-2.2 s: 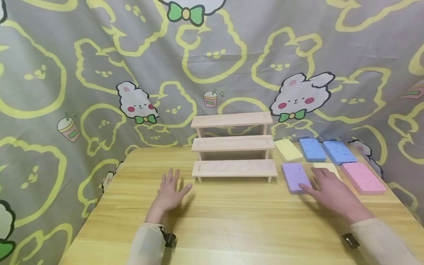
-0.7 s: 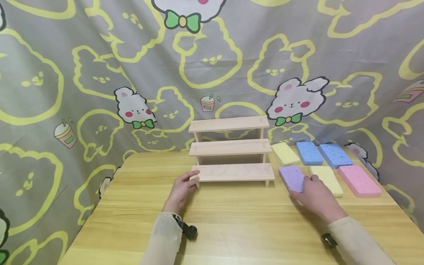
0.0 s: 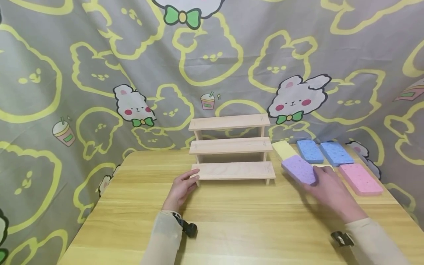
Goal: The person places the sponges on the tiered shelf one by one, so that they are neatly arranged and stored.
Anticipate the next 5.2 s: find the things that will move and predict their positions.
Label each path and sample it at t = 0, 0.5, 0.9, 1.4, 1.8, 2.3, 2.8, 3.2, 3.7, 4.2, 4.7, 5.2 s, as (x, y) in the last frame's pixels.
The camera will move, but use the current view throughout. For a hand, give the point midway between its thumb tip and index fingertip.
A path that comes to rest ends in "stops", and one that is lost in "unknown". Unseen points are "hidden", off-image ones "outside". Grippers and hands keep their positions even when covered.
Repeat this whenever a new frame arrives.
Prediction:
purple sponge: (299, 170) (298, 160) (292, 154) (283, 150) (277, 151) (263, 147) (254, 145) (246, 144) (238, 141) (232, 136) (229, 126) (224, 120)
right hand: (311, 178) (311, 167) (306, 159) (297, 156) (292, 154) (277, 149) (269, 146) (260, 143) (251, 139) (245, 134) (243, 124) (236, 117)

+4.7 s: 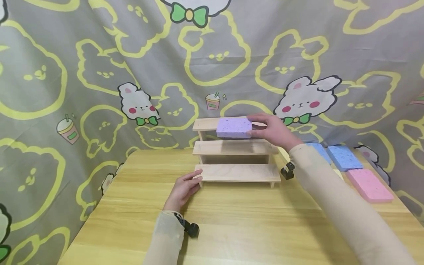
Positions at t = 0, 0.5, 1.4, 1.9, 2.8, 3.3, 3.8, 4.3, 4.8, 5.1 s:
purple sponge: (234, 127) (229, 120) stops
yellow sponge: (339, 174) (339, 174) (339, 174) (339, 174) (339, 174) (339, 174) (339, 174) (339, 174) (333, 183) (332, 183)
right hand: (248, 125) (242, 118) (243, 114) (259, 124) (299, 153) (313, 166) (329, 174) (344, 183) stops

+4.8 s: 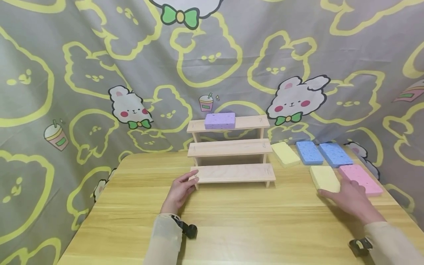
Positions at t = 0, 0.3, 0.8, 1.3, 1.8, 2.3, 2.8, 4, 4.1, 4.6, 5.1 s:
yellow sponge: (326, 180) (325, 180) (326, 181) (325, 179) (320, 175) (313, 169) (300, 161) (274, 151) (272, 150) (264, 145) (259, 131)
right hand: (333, 180) (335, 181) (338, 180) (337, 180) (334, 179) (329, 175) (317, 166) (290, 152) (288, 152) (280, 145) (273, 128)

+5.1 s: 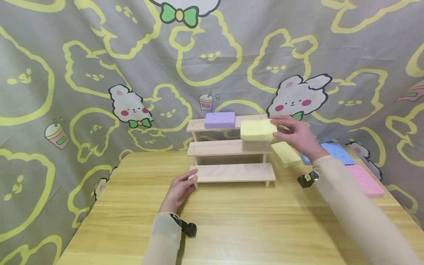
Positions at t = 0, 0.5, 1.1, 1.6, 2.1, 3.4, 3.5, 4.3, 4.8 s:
yellow sponge: (258, 130) (255, 119) stops
right hand: (273, 128) (268, 116) (266, 114) (274, 114) (284, 128) (306, 155) (306, 156) (295, 157) (291, 157)

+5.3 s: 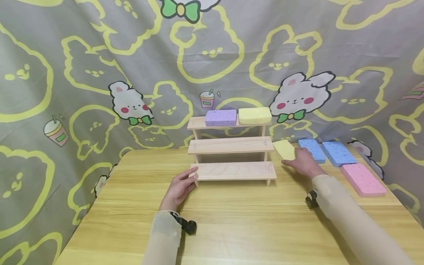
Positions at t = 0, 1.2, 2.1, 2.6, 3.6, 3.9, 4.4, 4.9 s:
yellow sponge: (286, 150) (293, 156) (297, 158) (300, 161) (291, 156) (285, 154) (267, 152) (256, 151)
right hand: (291, 157) (305, 157) (312, 160) (316, 161) (308, 156) (302, 153) (283, 151) (271, 149)

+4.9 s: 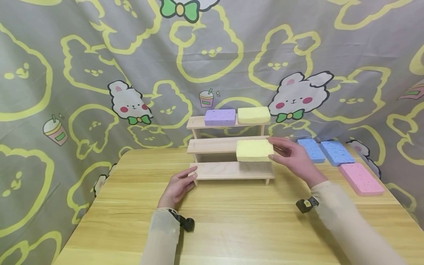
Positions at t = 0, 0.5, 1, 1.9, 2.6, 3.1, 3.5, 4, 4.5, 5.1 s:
yellow sponge: (255, 150) (245, 149) (233, 147) (219, 140) stops
right hand: (270, 148) (260, 146) (248, 145) (233, 138) (241, 143) (263, 148) (279, 150) (301, 157) (334, 167) (366, 177)

